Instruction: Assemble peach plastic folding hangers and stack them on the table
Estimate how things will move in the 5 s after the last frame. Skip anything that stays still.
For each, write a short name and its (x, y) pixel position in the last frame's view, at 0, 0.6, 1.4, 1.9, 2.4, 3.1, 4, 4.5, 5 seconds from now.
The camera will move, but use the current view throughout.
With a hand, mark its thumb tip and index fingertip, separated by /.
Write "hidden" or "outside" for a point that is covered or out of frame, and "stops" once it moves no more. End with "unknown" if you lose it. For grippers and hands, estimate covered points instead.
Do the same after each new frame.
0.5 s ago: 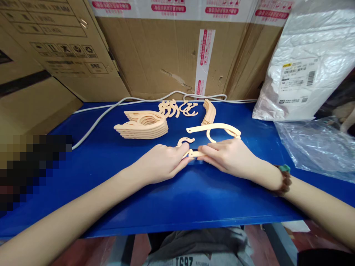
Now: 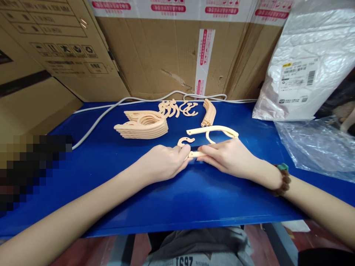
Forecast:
peach folding hanger frame with hook: (219, 136) (219, 134) (219, 137) (217, 138) (218, 139) (218, 137) (217, 136) (217, 135) (209, 134)
left hand: (188, 157)/(183, 155) (190, 154)/(187, 156) (191, 157)/(182, 152) (190, 157)/(182, 154) (191, 158)/(183, 154) (190, 157)/(181, 159) (193, 163)/(183, 160) (192, 157)/(183, 157) (188, 152)/(185, 147)
right hand: (199, 158)/(203, 154) (201, 157)/(206, 154) (199, 158)/(203, 156) (199, 158)/(204, 157) (200, 159)/(204, 159) (199, 158)/(204, 156) (201, 157)/(205, 155) (200, 156)/(204, 154) (204, 149)/(208, 145)

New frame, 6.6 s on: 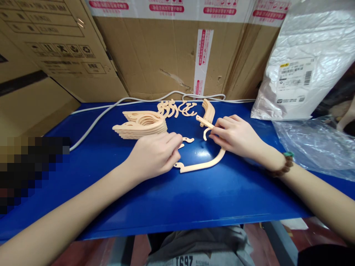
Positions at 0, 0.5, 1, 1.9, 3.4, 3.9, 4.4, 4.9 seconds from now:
peach folding hanger frame with hook: (211, 144) (211, 144) (212, 148) (203, 146) (194, 181) (199, 177) (186, 148) (187, 150)
peach notched hanger extension arm: (177, 161) (175, 153) (192, 151) (190, 150) (207, 170) (210, 168) (192, 138) (192, 138)
peach notched hanger extension arm: (184, 139) (184, 139) (184, 139) (184, 139) (184, 139) (189, 138) (225, 133) (220, 146)
left hand: (176, 145)/(176, 148) (180, 145)/(170, 150) (197, 181)/(188, 164) (188, 156)/(194, 147) (190, 171)/(200, 171) (194, 165)/(198, 170) (179, 140)/(183, 142) (180, 141)/(184, 142)
right hand: (212, 136)/(214, 135) (211, 136)/(215, 136) (209, 138)/(212, 138) (206, 145)/(209, 143) (199, 144)/(194, 135) (201, 132)/(201, 133) (217, 122)/(208, 123) (211, 148)/(207, 146)

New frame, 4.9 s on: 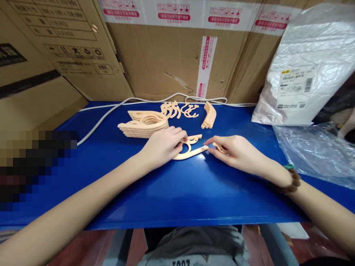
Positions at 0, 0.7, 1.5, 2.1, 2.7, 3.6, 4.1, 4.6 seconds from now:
peach folding hanger frame with hook: (187, 150) (192, 152) (197, 146) (196, 147) stops
peach notched hanger extension arm: (193, 139) (195, 137) (197, 133) (199, 133) hidden hidden hidden hidden
peach notched hanger extension arm: (219, 148) (223, 140) (216, 143) (216, 145) hidden hidden hidden hidden
left hand: (181, 142)/(185, 143) (202, 162)/(200, 149) (199, 152)/(199, 152) (201, 153)/(197, 152) (200, 155)/(203, 152) (198, 154)/(203, 149) (199, 154)/(201, 152) (198, 155)/(201, 153)
right hand: (210, 150)/(206, 147) (215, 144)/(212, 139) (214, 143)/(220, 153) (209, 149)/(212, 157) (210, 152)/(213, 155) (208, 150)/(213, 155) (207, 152)/(212, 154) (208, 152)/(214, 152)

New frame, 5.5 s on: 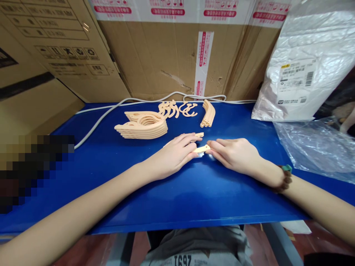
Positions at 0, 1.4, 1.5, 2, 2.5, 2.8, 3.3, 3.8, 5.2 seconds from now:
peach folding hanger frame with hook: (197, 148) (191, 158) (188, 159) (186, 158) (186, 158) (184, 158) (184, 154) (190, 153) (199, 152)
peach notched hanger extension arm: hidden (219, 165) (221, 170) (221, 170) (213, 154) (199, 168) (206, 169) (205, 147) hidden
left hand: (198, 154)/(201, 153) (197, 154)/(195, 157) (194, 151)/(198, 151) (195, 150)/(195, 135) (193, 148)/(194, 139) (188, 143)/(195, 140) (179, 137)/(190, 134) (180, 140)/(191, 135) (193, 166)/(202, 137)
right hand: (209, 152)/(212, 150) (210, 169)/(216, 165) (209, 179)/(212, 167) (209, 195)/(204, 170) (207, 176)/(207, 153) (203, 187)/(199, 175) (209, 173)/(200, 171) (212, 148)/(208, 147) (203, 169)/(196, 141)

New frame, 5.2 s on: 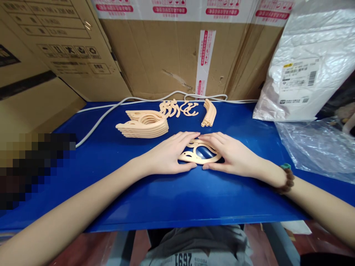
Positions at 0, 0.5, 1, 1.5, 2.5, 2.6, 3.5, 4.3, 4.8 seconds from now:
peach folding hanger frame with hook: (200, 151) (200, 149) (149, 98) (144, 113) (144, 116) stops
left hand: (194, 165)/(203, 136) (196, 161)/(203, 133) (144, 113)/(145, 85) (138, 122)/(142, 102) (141, 126)/(144, 108) (140, 126)/(144, 108) (141, 125)/(145, 106) (131, 114)/(132, 106) (132, 113)/(132, 107)
right hand: (204, 168)/(197, 140) (209, 165)/(203, 129) (207, 155)/(201, 138) (208, 156)/(201, 141) stops

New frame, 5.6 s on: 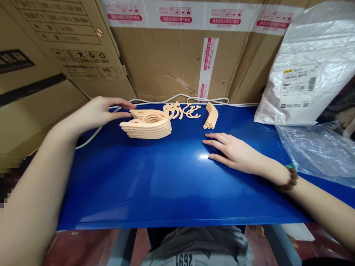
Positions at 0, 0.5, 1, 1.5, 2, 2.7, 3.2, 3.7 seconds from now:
peach curved hanger piece: hidden hidden hidden hidden (219, 115) (200, 153) (197, 149) (199, 147)
peach curved hanger piece: hidden hidden hidden hidden (217, 117) (201, 155) (198, 152) (202, 155)
left hand: (135, 113)/(135, 109) (133, 92)/(135, 92) (195, 160)/(199, 145) (195, 160)/(200, 146) (195, 160)/(199, 145) (196, 160)/(194, 152) (193, 153)/(191, 153) (192, 149)/(197, 146)

